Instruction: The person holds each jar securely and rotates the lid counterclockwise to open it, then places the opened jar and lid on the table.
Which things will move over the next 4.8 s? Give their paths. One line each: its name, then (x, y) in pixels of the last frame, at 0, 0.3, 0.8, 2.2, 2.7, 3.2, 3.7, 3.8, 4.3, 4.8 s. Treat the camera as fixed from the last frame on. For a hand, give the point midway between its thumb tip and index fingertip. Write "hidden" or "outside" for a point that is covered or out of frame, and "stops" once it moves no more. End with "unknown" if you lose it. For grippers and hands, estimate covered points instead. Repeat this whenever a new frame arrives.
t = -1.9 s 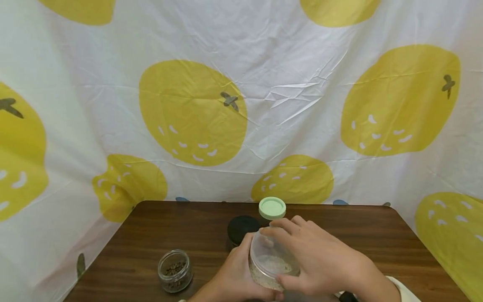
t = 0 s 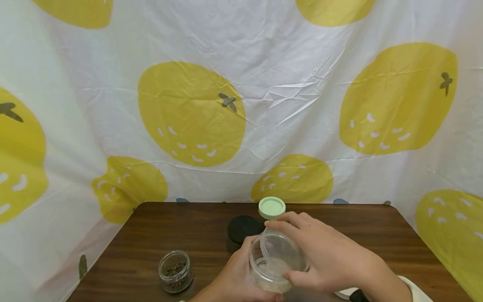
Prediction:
clear jar of white flakes: (269, 268) (262, 256) (246, 251) (223, 248) (212, 238) (213, 238) (213, 235) (208, 235) stops
clear plastic lid: (285, 251) (299, 244) (323, 260) (316, 293) stops
left hand: (268, 254) (260, 249) (244, 245) (222, 235) (210, 227) (208, 228) (207, 228) (208, 227) (218, 227) (225, 227)
right hand: (268, 241) (282, 234) (305, 248) (301, 285) (301, 287) (302, 289) (302, 290) (302, 291) (302, 297) outside

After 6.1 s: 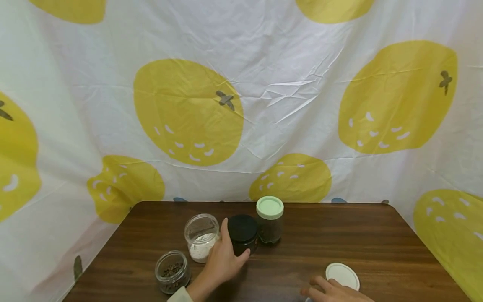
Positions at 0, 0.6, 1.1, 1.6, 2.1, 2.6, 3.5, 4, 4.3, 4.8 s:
large jar of coffee beans: (244, 246) (245, 243) (245, 246) (248, 252) (243, 251) (255, 260) (266, 268) (266, 267) (267, 268) (267, 273)
black jar lid: (242, 227) (242, 227) (242, 230) (245, 233) (240, 231) (256, 239) (272, 252) (272, 251) (272, 252) (272, 258)
left hand: (235, 226) (235, 222) (232, 228) (238, 232) (237, 230) (250, 236) (270, 249) (273, 247) (273, 247) (273, 252)
right hand: (296, 299) outside outside outside (291, 282) (279, 239) (251, 240) (253, 235) (253, 236) (252, 246)

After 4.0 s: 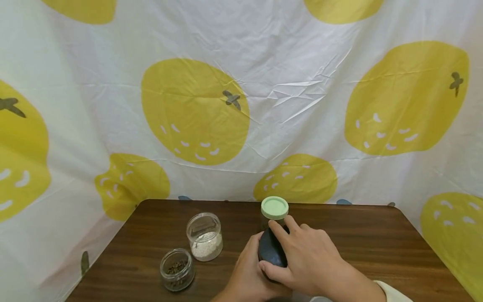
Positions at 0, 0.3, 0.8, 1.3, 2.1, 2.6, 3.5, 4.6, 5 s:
large jar of coffee beans: (272, 267) (272, 268) (272, 273) (272, 276) stops
black jar lid: (277, 251) (277, 252) (278, 258) (279, 260) (279, 257) (280, 260) stops
right hand: (258, 234) (258, 236) (257, 245) (261, 250) (259, 239) (260, 247) (258, 247) (258, 246) (262, 253)

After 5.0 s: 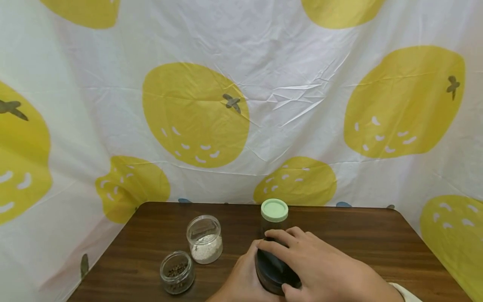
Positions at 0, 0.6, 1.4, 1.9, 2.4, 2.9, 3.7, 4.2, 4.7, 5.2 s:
right hand: (261, 255) (258, 243) (257, 241) (257, 250) (257, 258) (258, 236) (260, 248) (255, 256) (258, 234) (267, 247)

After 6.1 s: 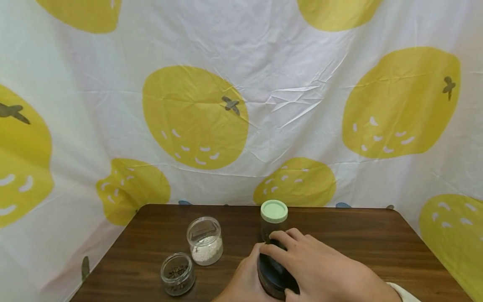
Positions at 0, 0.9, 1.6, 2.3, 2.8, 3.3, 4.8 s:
right hand: (263, 257) (264, 244) (263, 251) (271, 262) (262, 235) (260, 247) (258, 244)

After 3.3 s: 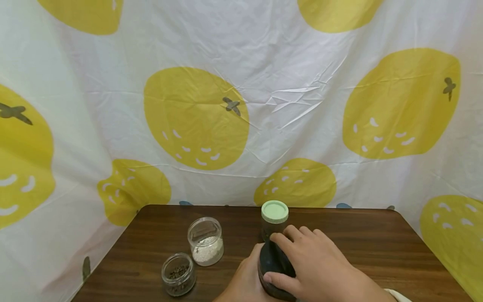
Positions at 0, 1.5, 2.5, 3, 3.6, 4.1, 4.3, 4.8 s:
large jar of coffee beans: (276, 285) (276, 284) (277, 289) (280, 292) (279, 290) (273, 273) (266, 270) (247, 270)
black jar lid: (281, 264) (280, 263) (284, 272) (287, 278) (286, 273) (298, 257) (305, 250) (314, 252)
left hand: (276, 258) (276, 258) (278, 261) (281, 266) (277, 260) (269, 260) (264, 259) (248, 260)
right hand: (261, 247) (259, 244) (261, 266) (260, 277) (263, 267) (277, 246) (283, 241) (292, 242)

